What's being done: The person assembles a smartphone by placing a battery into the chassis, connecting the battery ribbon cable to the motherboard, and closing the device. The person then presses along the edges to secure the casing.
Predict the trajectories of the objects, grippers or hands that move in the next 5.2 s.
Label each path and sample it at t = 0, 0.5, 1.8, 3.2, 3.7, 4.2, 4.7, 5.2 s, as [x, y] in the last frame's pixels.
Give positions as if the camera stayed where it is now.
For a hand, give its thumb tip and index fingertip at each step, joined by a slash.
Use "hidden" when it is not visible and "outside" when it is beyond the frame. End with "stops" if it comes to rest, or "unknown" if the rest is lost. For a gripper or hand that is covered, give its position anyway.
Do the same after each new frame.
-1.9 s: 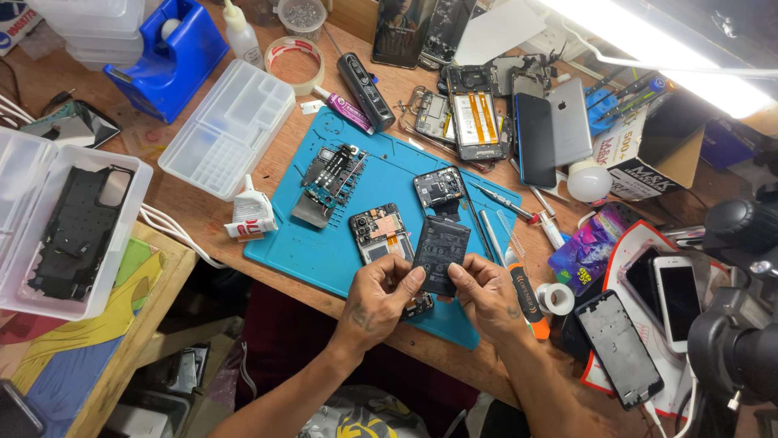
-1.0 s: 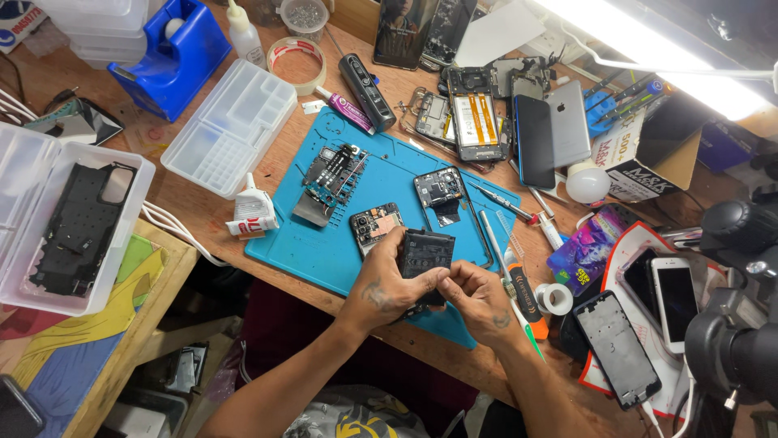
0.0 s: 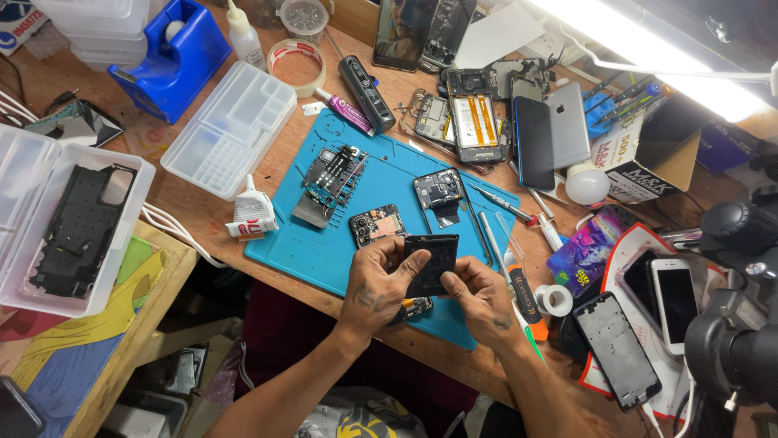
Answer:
black phone battery: [429, 264] [443, 259] [467, 288] [450, 285] [447, 274] [455, 275] [452, 269] [458, 267]
left hand: [430, 251]/[422, 267] [436, 248]/[438, 250] [451, 274]/[448, 277] [436, 260]/[435, 267] [451, 267]/[445, 246] [450, 254]/[449, 252] [439, 242]/[441, 247] [369, 226]/[377, 253]
right hand: [446, 277]/[438, 275] [460, 262]/[447, 262] [462, 275]/[467, 269] [465, 277]/[456, 258] [449, 290]/[445, 258] [444, 295]/[443, 261] [451, 280]/[449, 254] [462, 278]/[460, 252]

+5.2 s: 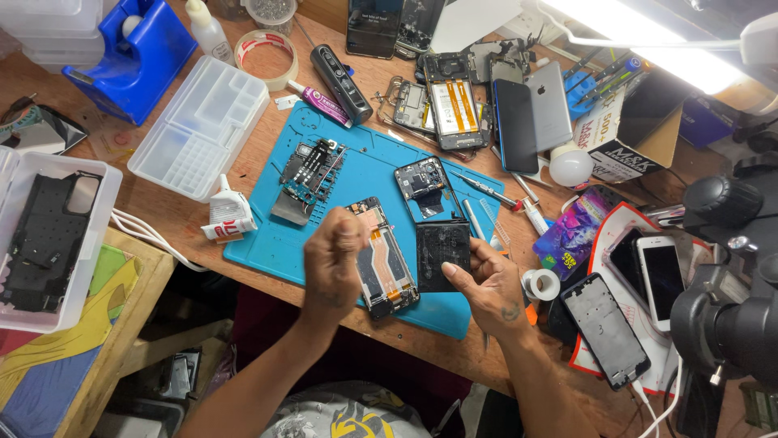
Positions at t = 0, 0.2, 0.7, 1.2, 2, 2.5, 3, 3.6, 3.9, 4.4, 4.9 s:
black phone battery: [444, 257] [448, 255] [449, 251] [441, 257] [427, 267] [430, 263] [428, 263] [460, 251] [469, 249] [451, 244] [438, 251]
left hand: [348, 222]/[359, 248] [311, 236]/[308, 241] [296, 273]/[278, 284] [300, 261]/[297, 259] [420, 244]/[413, 251] [433, 248]/[421, 253] [436, 244]/[427, 251] [446, 281]/[438, 264] [448, 285]/[445, 268] [433, 270]/[425, 266] [447, 302]/[441, 283]
right hand: [447, 268]/[445, 242] [451, 268]/[449, 241] [455, 260]/[450, 236] [450, 264]/[445, 246] [431, 278]/[430, 260] [438, 274]/[439, 260] [434, 273]/[437, 258] [489, 251]/[468, 253] [496, 248]/[478, 247] [462, 259]/[450, 247] [441, 271]/[431, 239]

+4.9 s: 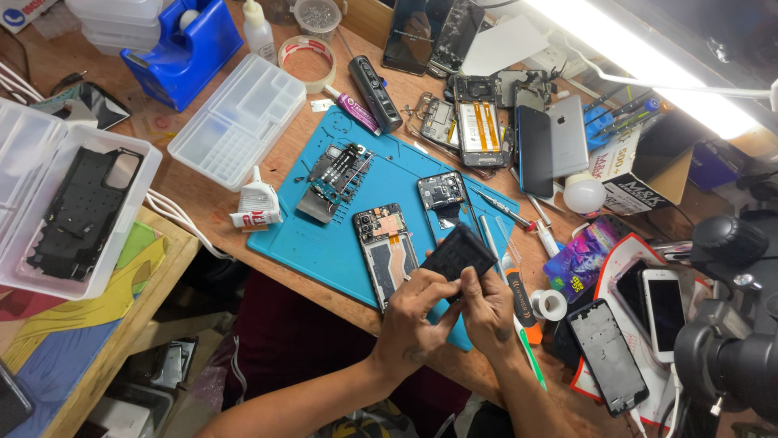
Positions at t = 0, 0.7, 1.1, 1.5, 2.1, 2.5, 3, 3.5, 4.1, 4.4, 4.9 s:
black phone battery: [458, 258] [427, 265] [411, 269] [405, 267] [400, 269] [398, 270] [395, 271] [395, 268] [395, 265] [395, 262] [403, 261]
left hand: [462, 308]/[459, 289] [373, 294]/[364, 278] [389, 313]/[368, 272] [392, 321]/[369, 271] [394, 324]/[370, 270] [394, 323]/[370, 269] [391, 304]/[362, 260] [383, 304]/[363, 265] [365, 265]/[348, 233] [381, 252]/[392, 253] [390, 258]/[398, 251]
right hand: [461, 276]/[452, 246] [443, 265]/[436, 252] [426, 269]/[427, 248] [418, 265]/[419, 244] [407, 271]/[420, 245] [399, 270]/[414, 246] [402, 282]/[419, 246] [413, 281]/[423, 249] [423, 272]/[435, 238] [421, 273]/[427, 239] [424, 268]/[420, 248]

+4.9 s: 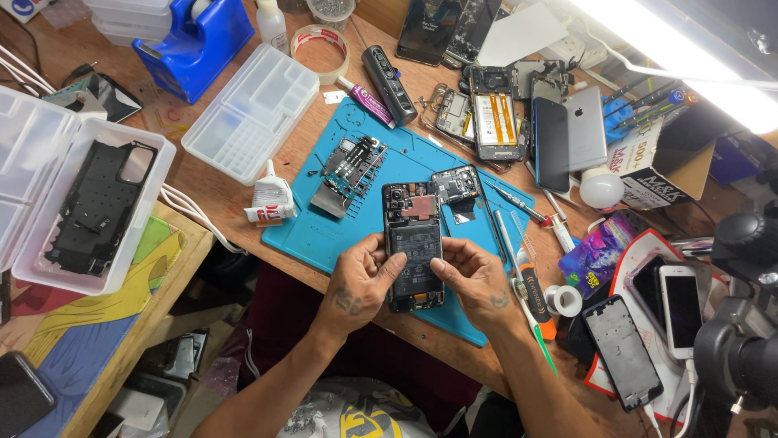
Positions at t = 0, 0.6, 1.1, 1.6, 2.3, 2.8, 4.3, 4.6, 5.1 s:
black phone battery: [416, 257] [412, 263] [410, 266] [407, 273] [409, 280] [422, 293] stops
open smartphone chassis: [413, 247] [411, 252] [409, 253] [406, 260] [408, 266] [422, 278] stops
left hand: [403, 255]/[411, 247] [400, 262]/[407, 253] [393, 260]/[402, 251] [389, 238]/[404, 253] [394, 242]/[406, 263] [411, 254]/[408, 282] [416, 258]/[417, 283] [416, 257]/[418, 283] [411, 255]/[422, 279]
right hand: [437, 265]/[431, 244] [437, 269]/[431, 252] [432, 273]/[429, 254] [432, 276]/[428, 261] [432, 271]/[429, 260] [431, 256]/[438, 233] stops

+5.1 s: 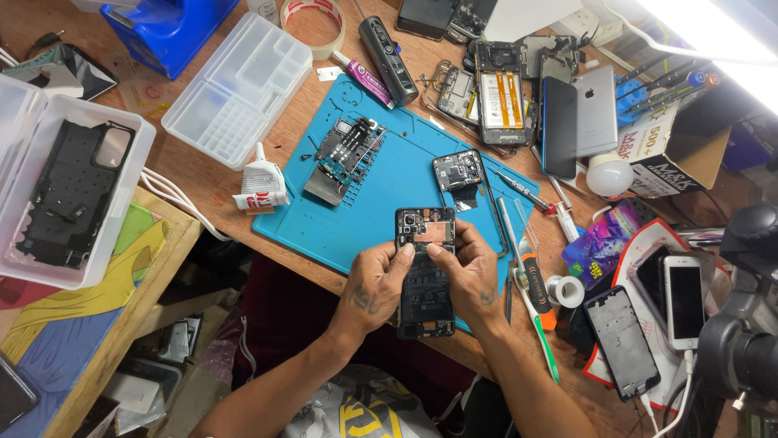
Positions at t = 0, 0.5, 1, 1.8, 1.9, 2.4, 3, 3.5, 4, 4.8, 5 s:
black phone battery: [425, 287] [426, 287] [428, 288] [426, 288] [426, 288] [426, 286] [426, 287] [427, 288] [424, 286] [416, 279] [411, 268]
open smartphone chassis: [425, 273] [426, 271] [428, 271] [426, 272] [426, 272] [427, 272] [427, 271] [429, 272] [424, 271] [415, 266] [408, 257]
left hand: [411, 245]/[421, 270] [417, 249]/[416, 276] [419, 251]/[419, 277] [419, 251]/[420, 275] [418, 251]/[420, 275] [417, 251]/[419, 276] [415, 250]/[410, 281] [415, 249]/[410, 281] [407, 245]/[414, 274] [396, 242]/[407, 267] [389, 232]/[398, 262]
right hand: [431, 249]/[435, 223] [427, 248]/[435, 225] [427, 250]/[436, 228] [427, 250]/[434, 228] [427, 250]/[434, 228] [427, 249]/[435, 228] [427, 249]/[435, 230] [428, 251]/[437, 230] [438, 249]/[435, 230] [443, 250]/[436, 249] [439, 256]/[425, 248]

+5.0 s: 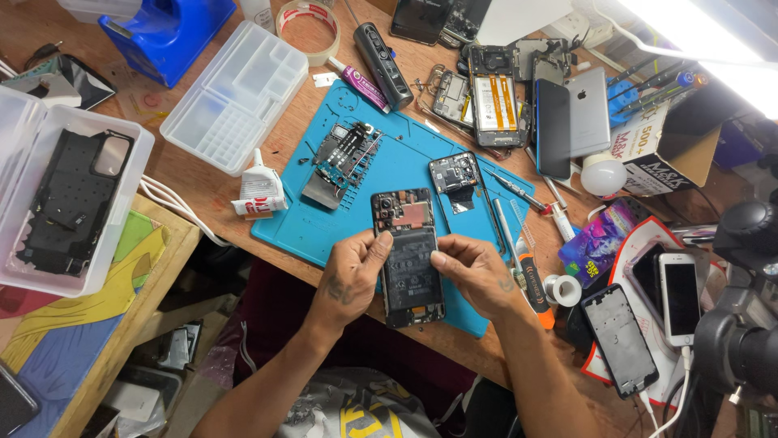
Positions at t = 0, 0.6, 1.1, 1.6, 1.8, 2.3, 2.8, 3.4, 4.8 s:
black phone battery: [411, 269] [400, 258] [393, 249] [391, 250] [391, 249] [393, 244] [416, 251] [412, 250] [404, 243]
open smartphone chassis: [407, 258] [398, 245] [388, 241] [386, 239] [386, 240] [388, 232] [406, 239] [406, 238] [409, 244]
black phone back frame with camera cover: [466, 207] [466, 207] [466, 207] [467, 207] [475, 204] [472, 208] [423, 225] [411, 228] [401, 246]
left hand: [388, 233]/[397, 263] [376, 223]/[378, 259] [365, 219]/[383, 243] [377, 228]/[388, 233] [378, 228]/[387, 233] [386, 231]/[389, 227] [407, 221]/[406, 224] [398, 224]/[399, 232] [432, 249]/[412, 224]
right hand: [438, 257]/[424, 249] [429, 274]/[418, 265] [453, 250]/[455, 241] [451, 238]/[461, 238] [473, 230]/[480, 231] [522, 230]/[514, 229] [472, 246]/[463, 243] [460, 259]/[455, 252] [422, 297]/[427, 284]

